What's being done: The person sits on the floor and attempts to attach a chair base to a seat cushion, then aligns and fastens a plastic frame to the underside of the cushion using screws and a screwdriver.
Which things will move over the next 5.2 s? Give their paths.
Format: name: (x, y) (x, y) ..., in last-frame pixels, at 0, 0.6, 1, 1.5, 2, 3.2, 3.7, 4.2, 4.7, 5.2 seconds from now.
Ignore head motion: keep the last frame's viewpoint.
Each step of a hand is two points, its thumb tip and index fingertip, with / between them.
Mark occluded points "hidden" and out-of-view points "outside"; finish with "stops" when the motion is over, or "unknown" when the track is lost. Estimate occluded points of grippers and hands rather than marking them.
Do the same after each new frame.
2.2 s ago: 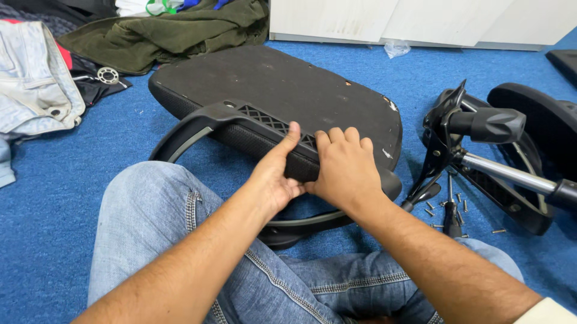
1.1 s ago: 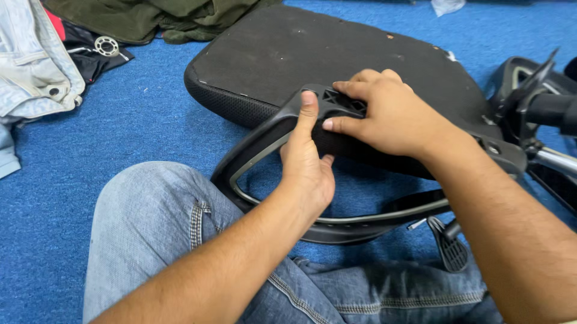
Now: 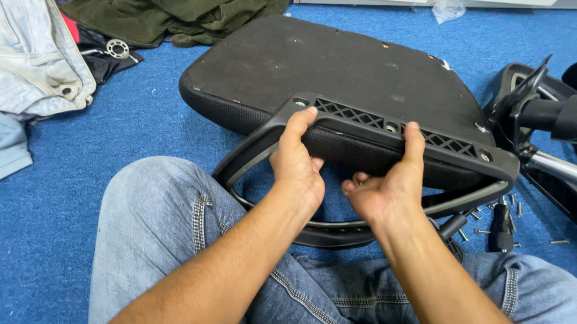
black seat cushion: (335, 86) (370, 62) (368, 78) (374, 68) (351, 71) (375, 80) (381, 74) (372, 75) (362, 79) (360, 87)
black plastic armrest frame: (392, 131) (401, 137) (395, 189) (405, 190) (396, 186) (410, 198) (405, 192) (400, 197) (396, 194) (391, 198)
left hand: (310, 112)/(307, 112) (292, 128)/(301, 123) (294, 182)/(303, 161) (297, 183)/(311, 161) (229, 169)/(292, 141) (185, 81)/(163, 109) (210, 52)/(217, 65) (188, 48)/(203, 60) (260, 220)/(285, 246) (245, 159)/(267, 146)
right hand: (416, 123)/(379, 136) (422, 139)/(396, 146) (414, 196)/(393, 199) (424, 183)/(391, 184) (406, 185)/(388, 187) (441, 190)/(407, 188) (428, 189)/(404, 190) (423, 194)/(398, 197) (416, 188)/(392, 192) (409, 194)/(386, 192)

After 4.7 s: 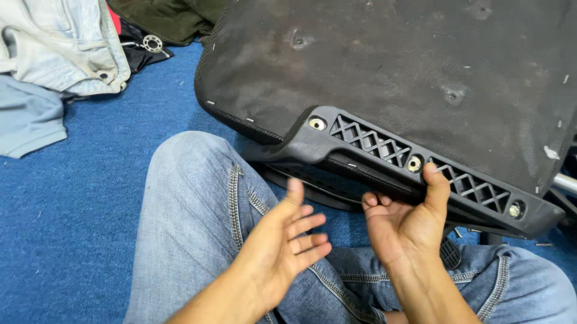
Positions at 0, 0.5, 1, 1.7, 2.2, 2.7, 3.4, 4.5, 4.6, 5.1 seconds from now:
black seat cushion: (389, 65) (388, 71) (387, 67) (380, 66) (380, 65) (386, 64) (384, 58) (378, 59) stops
black plastic armrest frame: (413, 167) (409, 171) (415, 168) (408, 168) (417, 164) (421, 170) (404, 164) stops
left hand: (292, 186)/(308, 216) (279, 133)/(297, 124) (281, 143)/(299, 133) (282, 140)/(300, 132) (284, 144)/(300, 136) (285, 146)/(304, 135) (275, 134)/(295, 129) (268, 129)/(292, 117) stops
right hand: (432, 162)/(409, 167) (426, 167)/(404, 167) (454, 154)/(393, 152) (360, 109)/(366, 107) (539, 83)/(534, 101) (549, 105)/(517, 104) (545, 113)/(515, 108) (544, 117)/(510, 112) stops

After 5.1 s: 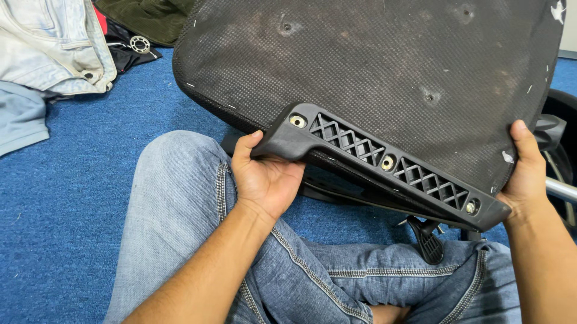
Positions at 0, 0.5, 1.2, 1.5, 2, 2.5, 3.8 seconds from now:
black seat cushion: (366, 66) (363, 65) (367, 66) (366, 65) (363, 68) (364, 68) (397, 67)
black plastic armrest frame: (386, 167) (386, 167) (379, 168) (382, 173) (380, 173) (380, 171) (401, 177)
small metal screw: hidden hidden hidden (324, 124) (298, 126) (297, 124) (315, 130)
left hand: (257, 131)/(283, 120) (257, 133)/(284, 122) (259, 136)/(288, 125) (257, 137)/(288, 126) (257, 137)/(288, 125) (257, 136)/(286, 125) (275, 143)/(297, 129)
right hand: (518, 124)/(488, 120) (524, 123)/(492, 122) (370, 115)/(365, 126) (318, 134)/(319, 119) (300, 133)/(305, 120) (304, 126)/(324, 114) (524, 206)/(514, 206)

